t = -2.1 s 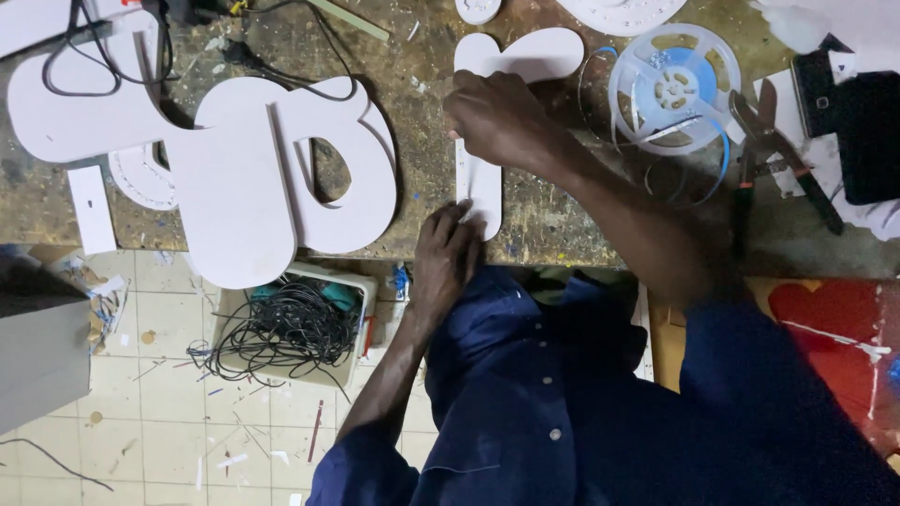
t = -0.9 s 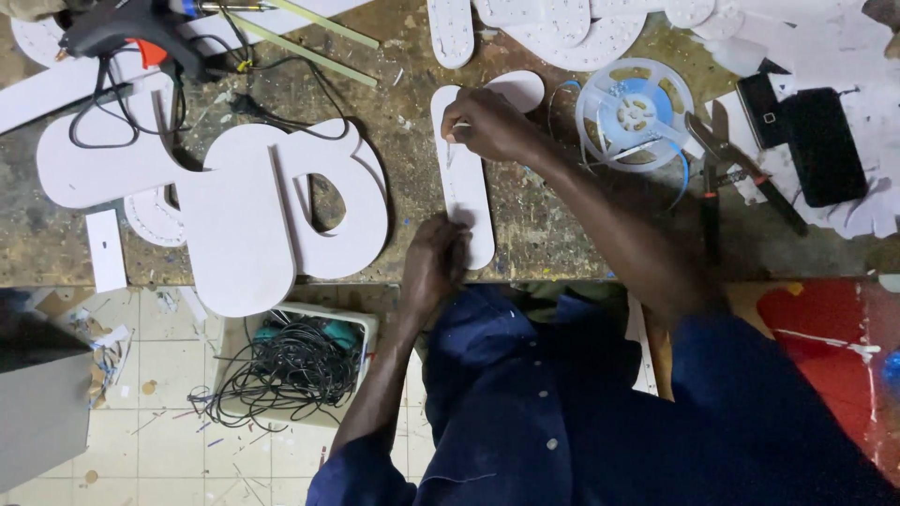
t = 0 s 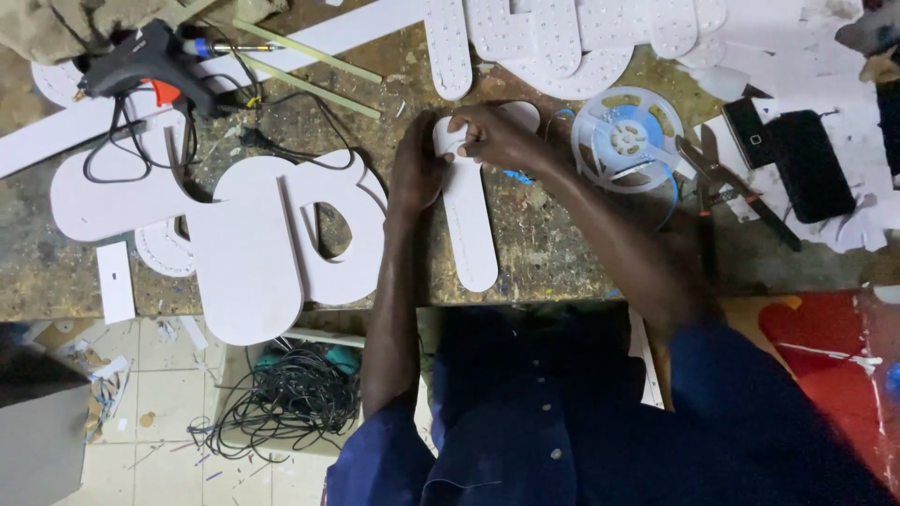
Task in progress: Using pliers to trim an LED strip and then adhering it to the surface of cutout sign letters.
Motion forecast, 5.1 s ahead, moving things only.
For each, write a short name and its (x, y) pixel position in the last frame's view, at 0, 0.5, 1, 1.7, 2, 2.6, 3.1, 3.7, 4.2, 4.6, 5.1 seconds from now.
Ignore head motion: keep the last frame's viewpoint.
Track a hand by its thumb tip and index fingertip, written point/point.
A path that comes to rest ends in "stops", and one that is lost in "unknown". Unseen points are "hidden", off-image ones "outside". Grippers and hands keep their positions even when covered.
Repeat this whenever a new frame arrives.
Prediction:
white LED strip: (453, 146) (454, 143) (458, 143) (504, 115) (481, 116) (438, 148) (440, 147) (439, 146) (443, 143) stops
blue adhesive backing ribbon: (517, 176) (469, 127) (468, 131) (566, 125) (616, 92) (591, 100) stops
left hand: (448, 156)/(432, 111) (451, 165)/(447, 134) (453, 162)/(460, 153) (444, 135)/(449, 127) (426, 162)/(437, 155) (438, 150)/(436, 151) (422, 158)/(424, 145) (426, 156)/(438, 140) (435, 151)/(437, 145) (433, 145)/(433, 141) (435, 148)/(442, 137)
right hand: (460, 151)/(451, 134) (461, 125)/(452, 133) (460, 129)/(459, 133) (555, 99)/(555, 97) (697, 76)/(720, 47) (441, 140)/(434, 138) (446, 146)/(439, 144) (448, 141)/(446, 143) (452, 145)/(452, 139) (449, 135)/(449, 137) (455, 141)/(455, 144)

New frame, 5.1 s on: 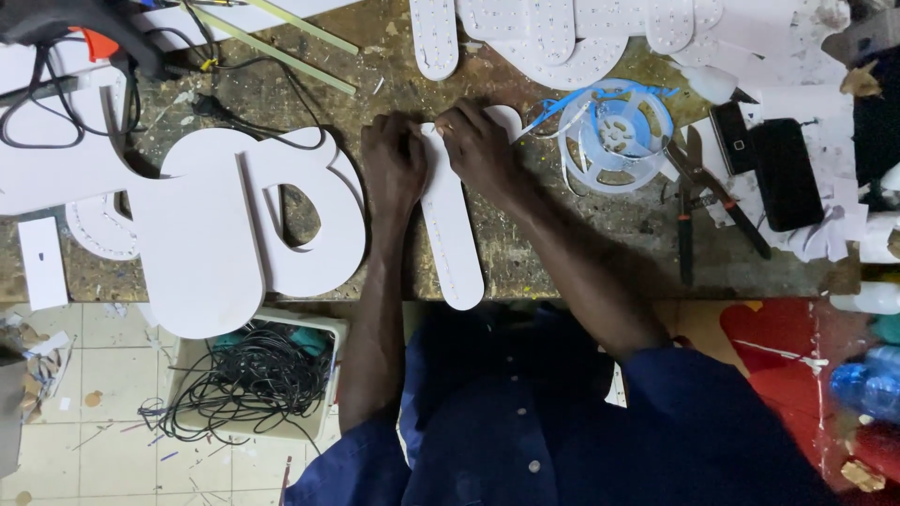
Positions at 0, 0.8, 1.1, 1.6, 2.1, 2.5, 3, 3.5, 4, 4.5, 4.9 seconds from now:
white cutout letter r: (446, 205) (445, 205) (448, 206) (446, 210) (446, 207) (454, 214) (454, 212) (454, 216) stops
white LED strip: (430, 131) (430, 127) (429, 127) (440, 134) (443, 132) (464, 148) (456, 140) (455, 138) (456, 135) (469, 130) (465, 126)
left hand: (417, 133)/(425, 122) (422, 131)/(423, 127) (432, 152)/(430, 132) (434, 136)/(420, 136) (437, 135)/(426, 120) (452, 152)/(460, 143) (451, 151)/(459, 143) (453, 152)/(461, 142) (459, 160)/(462, 137) (455, 155)/(450, 136) (475, 170)/(456, 144)
right hand: (439, 127)/(438, 130) (439, 130)/(436, 133) (434, 140)/(431, 139) (453, 150)/(445, 141) (459, 149)/(451, 143) (476, 137)/(466, 137) (471, 144)/(465, 142) (462, 139)/(463, 139) (460, 137)/(459, 124) (477, 127)/(480, 128) (474, 124)/(481, 121)

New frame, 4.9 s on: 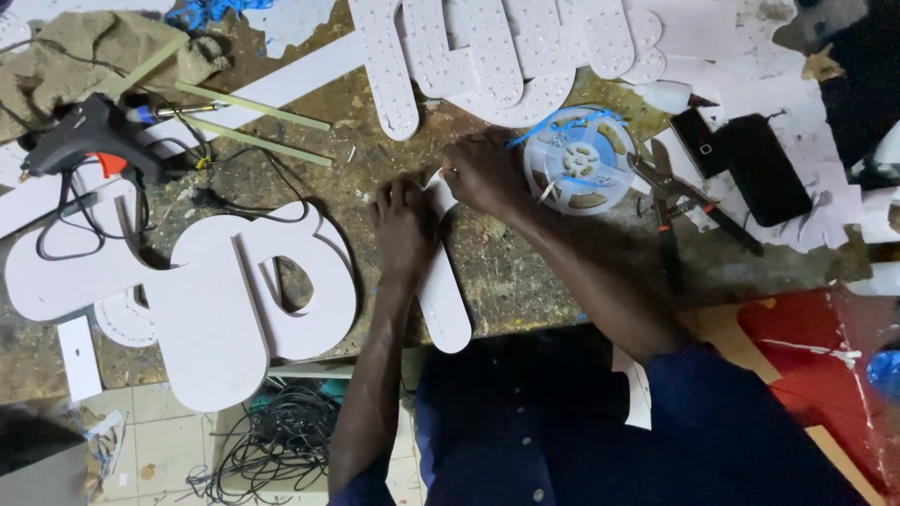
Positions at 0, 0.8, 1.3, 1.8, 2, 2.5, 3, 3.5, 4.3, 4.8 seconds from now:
white cutout letter r: (440, 267) (462, 254) (460, 252) (461, 256) (461, 253) (481, 255) (486, 256) (472, 259) (459, 257) (461, 255)
white LED strip: (435, 177) (436, 169) (439, 168) (439, 170) (443, 159) (445, 165) (461, 163) (446, 154) (426, 174) (437, 176)
blue adhesive backing ribbon: (548, 124) (548, 124) (548, 124) (548, 124) (548, 124) (548, 124) (548, 124) (520, 143) (535, 228) (535, 228)
left hand: (449, 216)/(428, 195) (428, 188)/(424, 190) (430, 175)/(432, 164) (434, 181)/(436, 168) (437, 179)/(440, 169) (443, 195)/(442, 172) (452, 170)/(458, 148) (420, 182)/(416, 174) (421, 175)/(418, 173) (420, 173)/(418, 165)
right hand: (444, 173)/(450, 170) (441, 166)/(432, 157) (442, 155)/(436, 156) (443, 164)/(441, 166) (457, 170)/(448, 173) (463, 153)/(463, 171) (477, 164)/(467, 163) (538, 166)/(524, 142) (431, 179)/(427, 179) (459, 173)/(440, 181)

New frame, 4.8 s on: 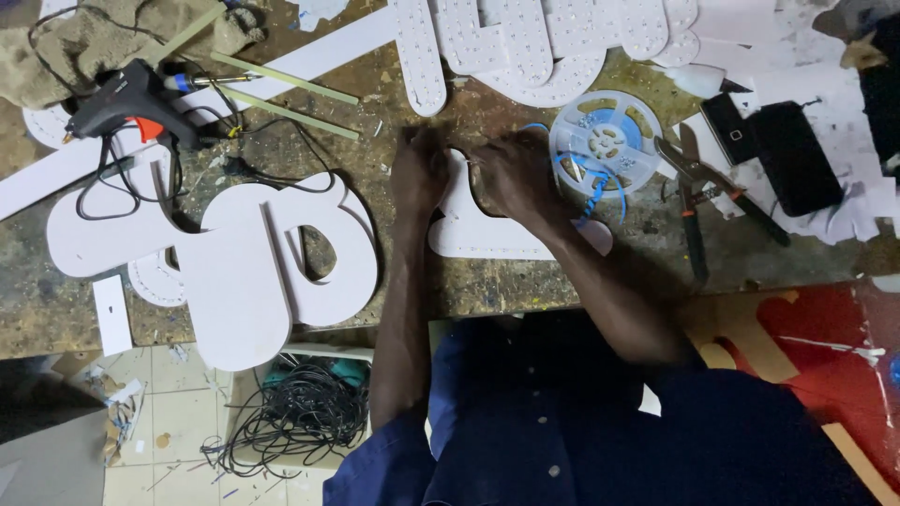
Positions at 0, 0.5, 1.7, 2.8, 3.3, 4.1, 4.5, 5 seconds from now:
white cutout letter r: (481, 235) (478, 238) (464, 241) (461, 230) (457, 232) (461, 233) (458, 233) (471, 235)
white LED strip: (461, 155) (457, 159) (469, 176) (458, 195) (458, 198) (458, 206) (463, 208) (465, 209)
left hand: (445, 152)/(442, 143) (461, 155)/(453, 151) (455, 155)/(464, 151) (448, 193)/(441, 176) (454, 195)/(445, 180) (455, 194)/(444, 178) (454, 194)/(442, 178) (453, 213)/(451, 206)
right hand: (483, 152)/(464, 159) (462, 184)/(457, 179) (459, 210)/(459, 192) (467, 216)/(458, 210) (464, 218)/(456, 214) (468, 218)/(451, 216) (468, 226)/(459, 229) (479, 218)/(467, 217)

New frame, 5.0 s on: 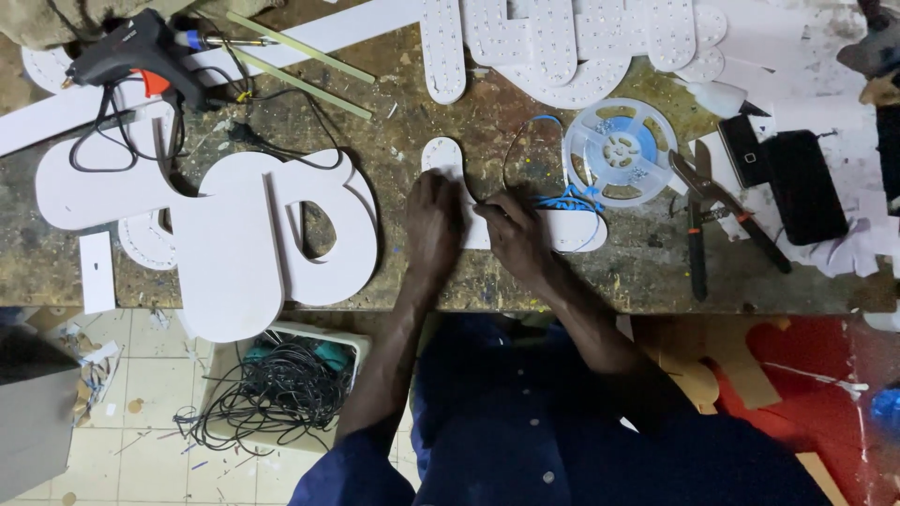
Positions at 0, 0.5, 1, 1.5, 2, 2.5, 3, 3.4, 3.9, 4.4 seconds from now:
white cutout letter r: (475, 228) (494, 202) (478, 190) (473, 202) (474, 202) (478, 204) (495, 207) (493, 202) (485, 201) (495, 204)
white LED strip: (472, 201) (501, 179) (476, 167) (466, 169) (473, 179) (476, 182) (525, 184) (497, 185) stops
blue adhesive backing ribbon: (568, 201) (588, 199) (597, 165) (597, 165) (597, 165) (597, 165) (750, 159) (697, 162) stops
left hand: (460, 204)/(458, 196) (461, 166)/(461, 155) (452, 150)/(447, 139) (464, 170)/(455, 160) (465, 171)/(463, 169) (475, 178)/(469, 174) (471, 171)/(474, 176) (499, 210)/(474, 179) (500, 212)/(474, 179) (510, 223)/(488, 186)
right hand: (486, 211)/(474, 209) (608, 195)/(598, 185) (480, 171)/(479, 152) (475, 186)/(473, 180) (480, 187)/(481, 187) (484, 186)/(487, 184) (815, 134)/(814, 142) (509, 193)/(514, 181) (511, 195)/(513, 191) (520, 194)/(526, 198)

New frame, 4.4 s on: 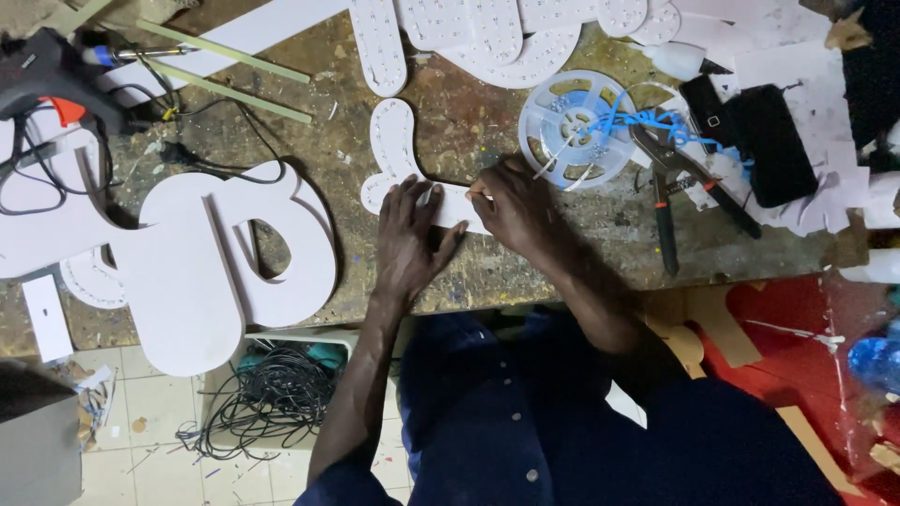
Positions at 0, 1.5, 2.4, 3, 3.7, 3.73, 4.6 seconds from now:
white cutout letter r: (450, 207) (439, 201) (425, 248) (439, 245) (421, 264) (418, 267) (537, 243)
white LED strip: (453, 186) (508, 194) (539, 178) (539, 180) (540, 186) (538, 186) (477, 157)
left hand: (468, 225)/(441, 188) (512, 240)/(504, 201) (527, 226)/(513, 188) (536, 187)/(541, 177) (522, 180)/(527, 176) (520, 179)/(524, 174) (471, 160)/(482, 141)
right hand: (476, 193)/(481, 198) (524, 200)/(519, 191) (547, 182)/(537, 178) (549, 180)/(540, 179) (553, 200)/(542, 179) (550, 198)/(538, 180) (477, 150)/(474, 154)

